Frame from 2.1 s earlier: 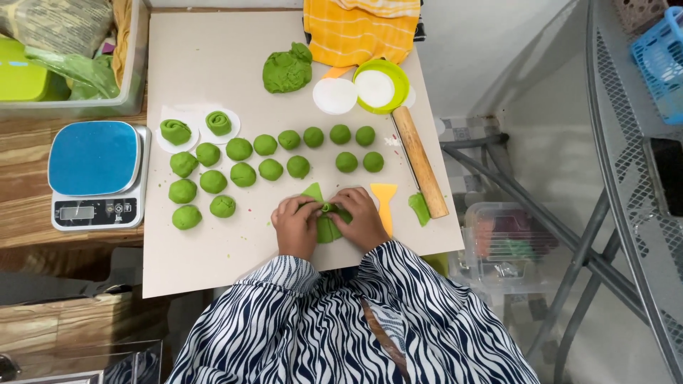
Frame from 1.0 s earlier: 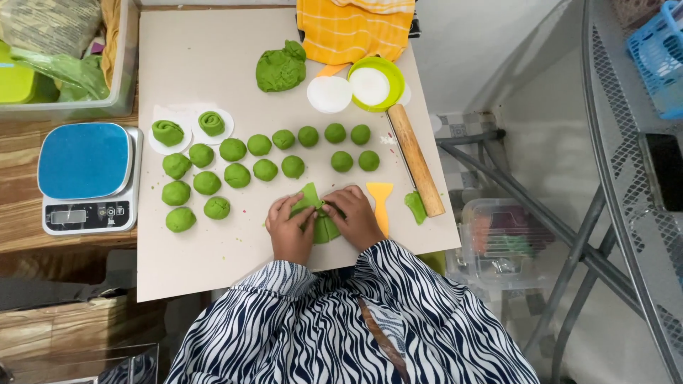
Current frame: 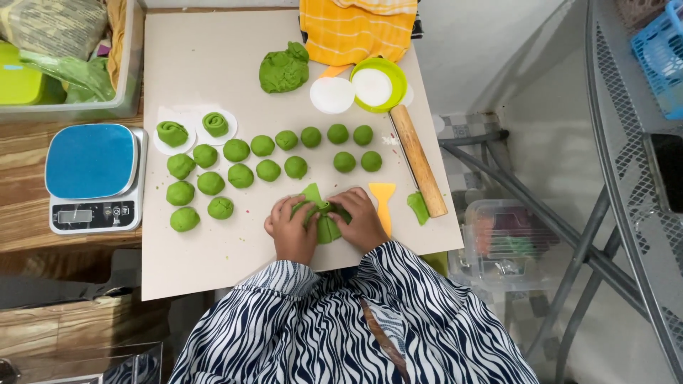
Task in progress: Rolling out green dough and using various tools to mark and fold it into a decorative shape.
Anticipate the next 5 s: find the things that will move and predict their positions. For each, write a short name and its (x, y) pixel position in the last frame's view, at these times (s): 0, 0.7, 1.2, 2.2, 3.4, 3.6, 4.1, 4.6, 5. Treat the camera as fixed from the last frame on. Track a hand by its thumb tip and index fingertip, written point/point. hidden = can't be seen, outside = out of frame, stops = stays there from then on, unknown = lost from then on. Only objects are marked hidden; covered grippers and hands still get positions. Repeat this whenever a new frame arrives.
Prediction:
left hand: (317, 214)/(314, 207) (317, 213)/(319, 206) (317, 213)/(320, 206) (315, 212)/(318, 207) (310, 210)/(316, 205) (311, 214)/(317, 203) (330, 225)/(320, 223) (343, 236)/(325, 230) (331, 230)/(325, 223)
right hand: (329, 213)/(328, 200) (327, 214)/(328, 200) (326, 209)/(324, 201) (339, 203)/(335, 193) (356, 213)/(358, 212) (355, 212)/(356, 215) (351, 202)/(347, 200) (345, 209)/(350, 192) (343, 199)/(348, 188)

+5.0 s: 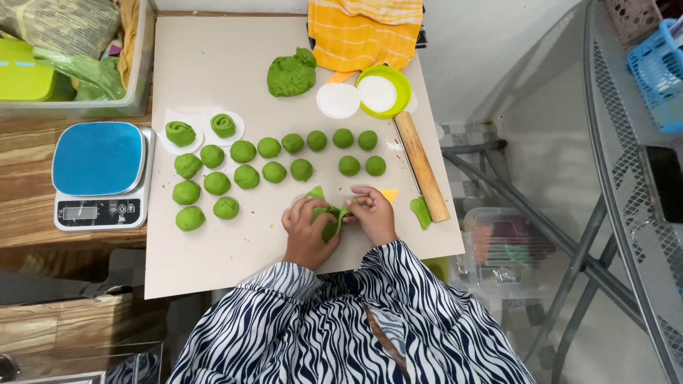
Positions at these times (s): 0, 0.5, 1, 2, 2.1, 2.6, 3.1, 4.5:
left hand: (336, 232)/(331, 225) (329, 226)/(325, 223) (328, 222)/(323, 218) (318, 212)/(320, 204) (318, 209)/(320, 203) (320, 211)/(318, 196) (324, 212)/(328, 201) (320, 206)/(320, 201)
right hand: (348, 202)/(353, 191) (354, 196)/(351, 187) (336, 213)/(339, 201) (328, 220)/(330, 194) (327, 221)/(330, 193) (329, 218)/(330, 193) stops

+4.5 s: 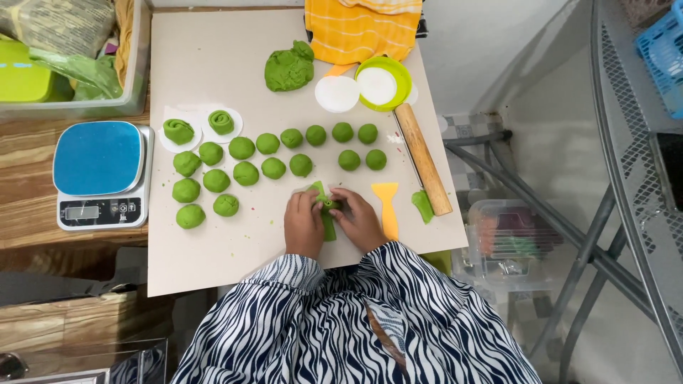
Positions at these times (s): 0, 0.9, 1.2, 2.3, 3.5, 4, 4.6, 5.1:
right hand: (331, 211)/(332, 190) (331, 211)/(334, 195) (331, 211)/(330, 197) (334, 206)/(334, 200) (335, 209)/(336, 196) (334, 211)/(336, 196) (339, 205)/(338, 200) (340, 207)/(337, 204)

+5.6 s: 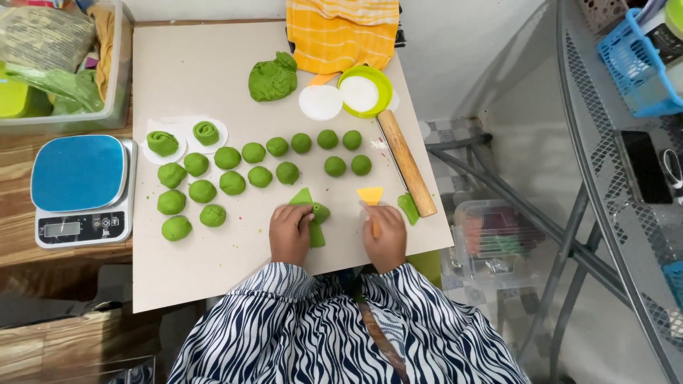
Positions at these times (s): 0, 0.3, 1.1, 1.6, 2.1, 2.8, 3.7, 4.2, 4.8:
thin metal chopstick: (392, 155) (392, 155) (392, 155) (392, 155) (392, 155) (398, 153) (392, 169) (380, 164) (362, 181)
right hand: (369, 218)/(362, 208) (335, 234)/(328, 214) (392, 180)/(398, 173) (397, 179)/(402, 171) (402, 174)/(404, 167) (410, 173)/(411, 174) (398, 183)/(396, 188) (395, 183)/(394, 181) (381, 210)/(378, 211)

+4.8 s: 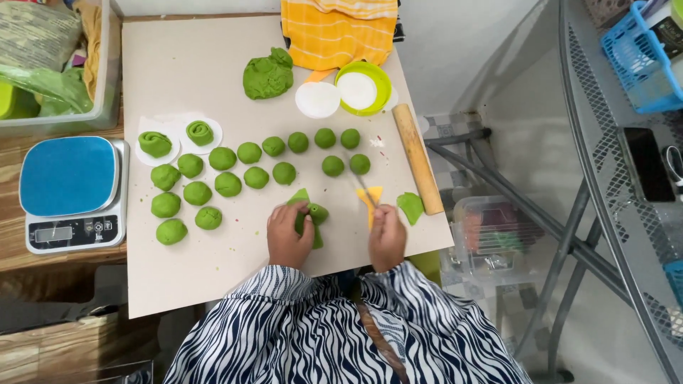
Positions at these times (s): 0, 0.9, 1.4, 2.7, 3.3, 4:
wooden rolling pin: (417, 159) (392, 166) (383, 170) stops
thin metal chopstick: (361, 183) (394, 168) (384, 173) (327, 206) stops
right hand: (380, 213)/(376, 212) (389, 194)/(406, 190) (377, 194)/(397, 188) (338, 224)/(337, 214) (335, 227)/(328, 217) (337, 225)/(333, 215)

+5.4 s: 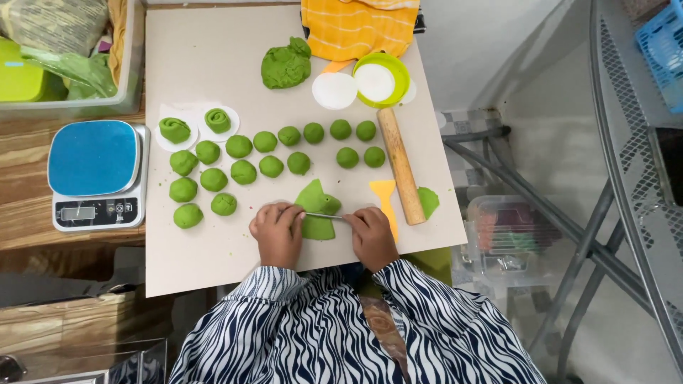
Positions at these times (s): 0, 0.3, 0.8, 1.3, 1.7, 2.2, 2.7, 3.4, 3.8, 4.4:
thin metal chopstick: (322, 215) (322, 216) (323, 219) (323, 221) (324, 223) (323, 223) (323, 226) stops
left hand: (303, 214)/(301, 211) (301, 213)/(299, 211) (302, 214)/(297, 221) (306, 218)/(298, 214) (307, 221)/(299, 215) (304, 220)/(299, 210) (302, 222)/(299, 208) (302, 226)/(301, 209) stops

